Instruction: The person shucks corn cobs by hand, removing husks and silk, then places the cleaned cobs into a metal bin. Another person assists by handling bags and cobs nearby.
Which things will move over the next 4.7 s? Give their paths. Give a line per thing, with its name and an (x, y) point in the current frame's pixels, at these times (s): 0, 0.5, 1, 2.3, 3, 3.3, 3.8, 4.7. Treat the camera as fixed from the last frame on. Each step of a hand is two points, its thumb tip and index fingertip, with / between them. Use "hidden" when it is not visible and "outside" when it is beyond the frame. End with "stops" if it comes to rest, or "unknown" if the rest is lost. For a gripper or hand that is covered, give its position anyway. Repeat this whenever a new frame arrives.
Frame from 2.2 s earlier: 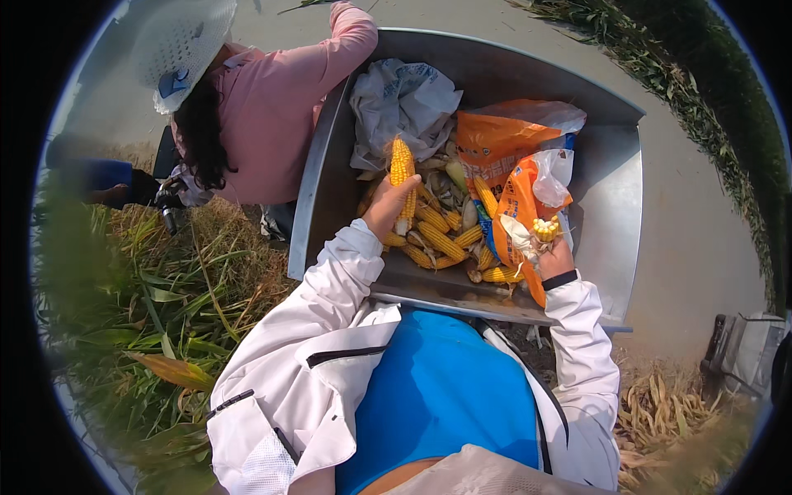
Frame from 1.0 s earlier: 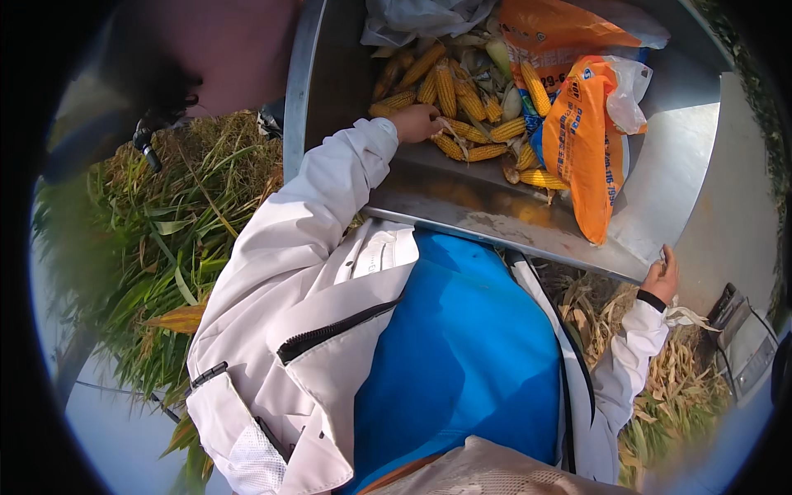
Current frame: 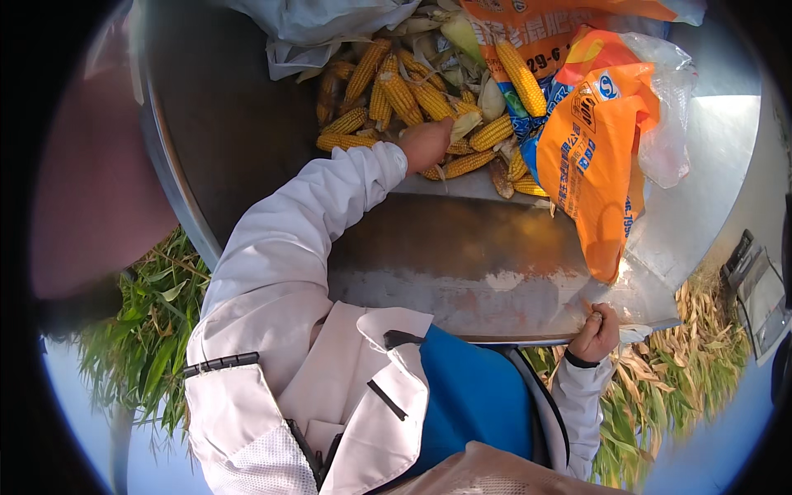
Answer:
bunch of loose corn husks: (463, 123) (427, 50) (427, 46) (376, 55) (419, 122) (433, 89) (409, 75) (434, 163)
left hand: (447, 139)/(444, 133) (443, 81)/(444, 72) (401, 34)/(413, 45) (352, 49)/(350, 36) (411, 129)/(411, 115) (417, 86)/(415, 76) (403, 73)/(392, 50) (421, 161)/(426, 144)

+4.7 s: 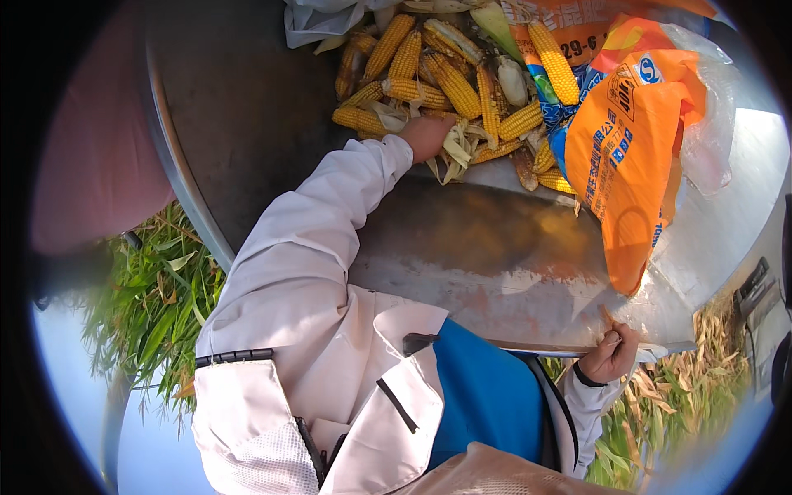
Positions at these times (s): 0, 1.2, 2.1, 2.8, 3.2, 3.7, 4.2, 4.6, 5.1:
bunch of loose corn husks: (455, 146) (760, 352) hidden hidden hidden hidden hidden hidden hidden
white woven sack with blue print: (332, 16) (332, 16) outside (655, 77) (623, 76) (616, 35) (678, 182) (679, 136) (678, 149)
orange and clear plastic bag: (582, 20) (582, 20) (582, 20) (582, 20) (582, 20) (582, 20) (674, 55) (662, 18) (662, 18)
orange plastic bag with blue print: (634, 139) (634, 139) (634, 139) (634, 139) (634, 139) (634, 139) (706, 291) (694, 298) (677, 307)
left hand: (442, 143)/(449, 126) (496, 276)/(517, 186) outside (284, 21)/(290, 10) (306, 30)/(304, 13) (296, 20)/(290, 5) (302, 30)/(295, 11) (299, 37)/(296, 17) (182, 9)/outside
right hand: (615, 333)/(615, 321) (752, 367)/(767, 366) outside (671, 96)/(675, 95) (659, 156)/(664, 155) (479, 12)/(475, 4) (614, 108)/(616, 105) (574, 108)/(575, 105) (431, 60)/(460, 54)

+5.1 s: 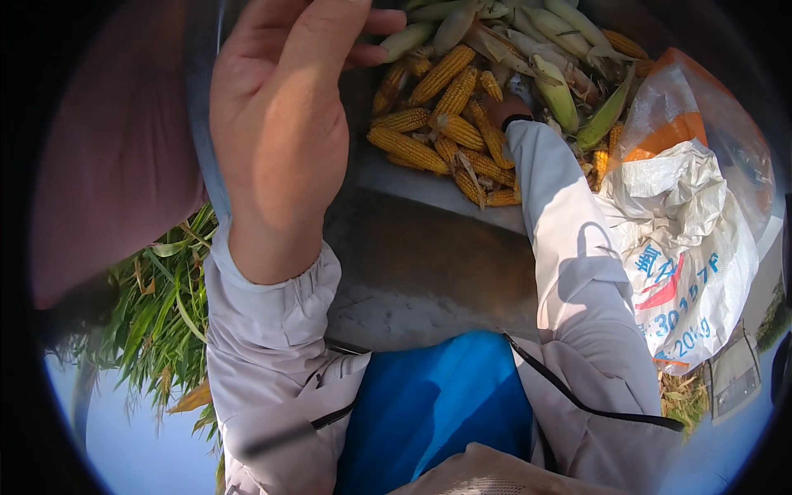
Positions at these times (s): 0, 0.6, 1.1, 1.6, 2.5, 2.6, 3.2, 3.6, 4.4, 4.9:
medium yellow ear of corn: hidden (498, 97) (520, 121) (519, 326) (575, 194) (572, 176) (503, 134) (513, 178) (557, 106) (487, 46)
pale yellowish corn husk: hidden hidden hidden hidden hidden hidden (559, 190) (496, 204) (659, 142) (563, 142)
left hand: outside outside (476, 135)/(483, 42) (536, 182)/(548, 127) (568, 201)/(560, 122) (563, 174)/(555, 91) (510, 33)/(534, 89) (579, 156)/(577, 142) (589, 164)/(556, 57) outside
right hand: (480, 99)/(504, 96) (460, 134)/(475, 114) (518, 134)/(519, 134) (575, 149)/(580, 106) (597, 98)/(583, 76) (605, 99)/(584, 73) (613, 177)/(585, 167) (614, 122)/(580, 91) (639, 104)/(615, 96) (566, 130)/(545, 122)

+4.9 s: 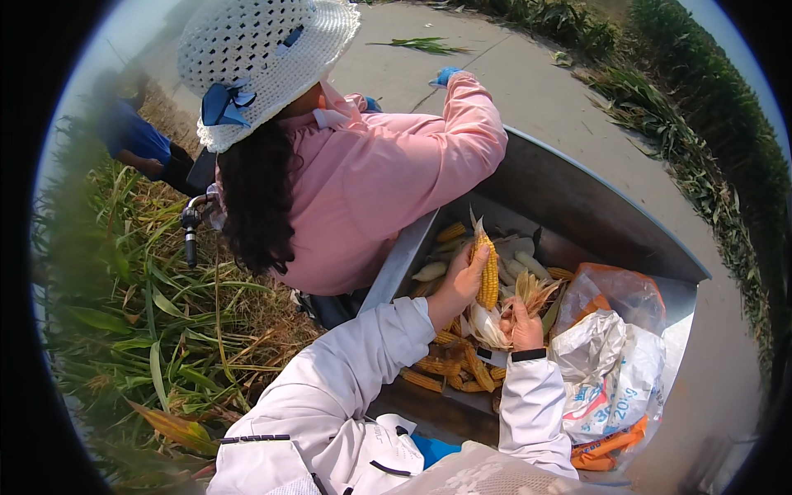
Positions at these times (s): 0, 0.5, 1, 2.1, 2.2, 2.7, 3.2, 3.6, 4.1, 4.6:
medium yellow ear of corn: (486, 272) (486, 294) (502, 291) stops
pale yellowish corn husk: (514, 309) (475, 346) (720, 445) hidden hidden hidden hidden hidden hidden hidden
large yellow ear of corn: hidden hidden hidden hidden hidden hidden (507, 303) (503, 316) (481, 331) (485, 336)
dry brown husk with green leaf: hidden hidden hidden hidden hidden hidden hidden (519, 352) (517, 326) (516, 325)
left hand: (486, 248)/(492, 249) (498, 258)/(504, 274) (496, 260)/(498, 254) (484, 251)/(486, 245) (486, 253)/(490, 247) (488, 264)/(490, 258) (498, 294)/(496, 286) (499, 327)/(512, 298) (512, 338)/(515, 294) (516, 350)/(522, 284)
right hand: (514, 302)/(506, 303) (468, 349)/(473, 340) unknown

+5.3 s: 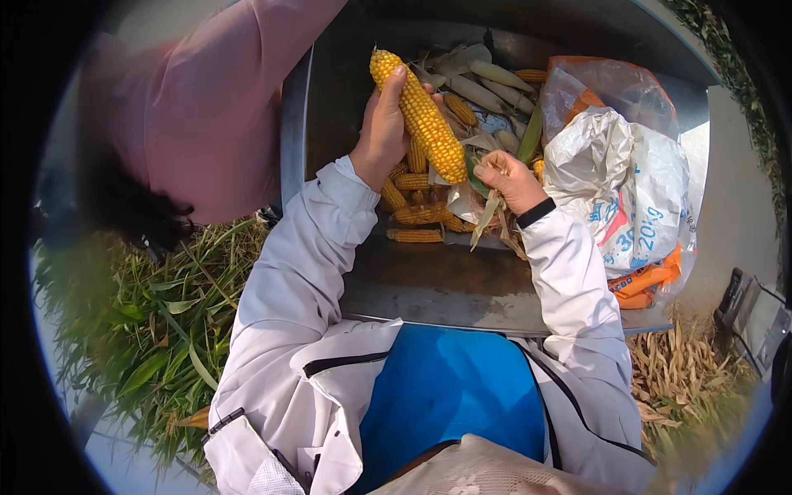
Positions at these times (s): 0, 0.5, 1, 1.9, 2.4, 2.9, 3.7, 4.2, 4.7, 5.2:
large yellow ear of corn: (420, 116) (401, 118) (405, 131) (391, 135) (384, 138) stops
dry brown husk with green leaf: (483, 198) (461, 242) (447, 233) (462, 181) (463, 176) hidden hidden hidden hidden hidden
tapered yellow ear of corn: hidden hidden hidden (485, 139) (485, 139) (490, 144) (439, 165) (484, 260) (523, 311) (541, 271)
long cream corn husk: hidden hidden hidden hidden hidden hidden (520, 141) (494, 176) (512, 196) (573, 144)
left hand: (401, 71)/(420, 82) (394, 70)/(402, 77) (384, 75)/(413, 85) (420, 117)/(408, 84) (433, 129)/(418, 105) (441, 134)/(432, 111) (459, 110)/(469, 111) (492, 197)/(498, 184) (525, 235)/(539, 216) (522, 252)/(523, 244)
right hand: (476, 169)/(477, 169) (446, 241)/(453, 232) (438, 199)/(421, 187) (444, 195)/(429, 174) (457, 167)/(464, 162) (483, 185)/(486, 165) (516, 166)/(516, 153) (503, 195)/(505, 178) (529, 203)/(529, 185) (561, 172)/(555, 166)

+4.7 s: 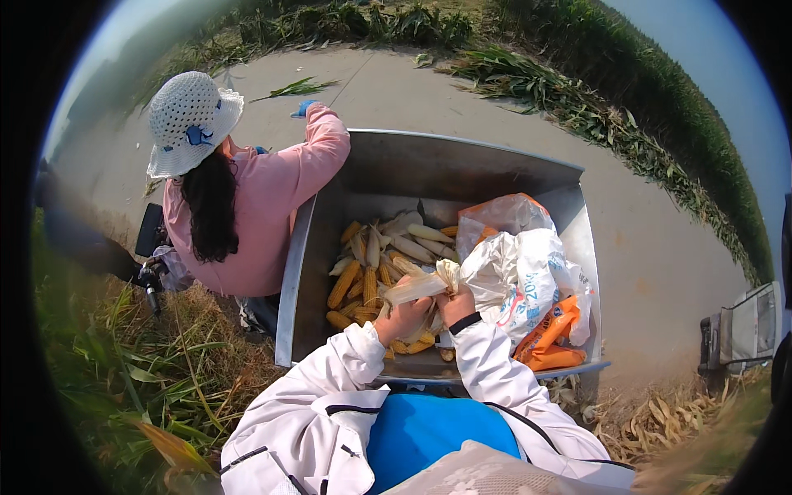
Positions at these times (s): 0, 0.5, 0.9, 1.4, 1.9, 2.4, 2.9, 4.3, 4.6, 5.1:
tapered yellow ear of corn: (418, 303) (432, 296) (411, 305) (401, 271) (411, 251) (382, 303) (369, 299) hidden hidden hidden
long cream corn husk: (423, 285) (465, 254) (476, 245) (446, 272) (423, 295) (379, 377) (661, 301) hidden hidden hidden
ear of corn in pale green husk: (395, 297) (395, 297) (395, 297) (395, 297) (395, 297) (395, 297) (395, 297) (401, 308) (410, 319) (419, 323)
left hand: (428, 296)/(435, 283) (424, 298)/(425, 294) (355, 267)/(356, 265) (370, 278)/(365, 269) (405, 320)/(407, 295) (372, 271)/(386, 276) (370, 281)/(372, 283) (390, 319)/(392, 292) (422, 317)/(427, 310) (432, 331)/(435, 325)
right hand: (434, 286)/(434, 277) (460, 273)/(457, 272) (446, 270)/(444, 264) (428, 268)/(425, 257) (405, 288)/(408, 273) (407, 357)/(407, 353) (675, 308)/(681, 283) (413, 301)/(417, 307) (439, 285)/(432, 284) (446, 286)/(440, 286)

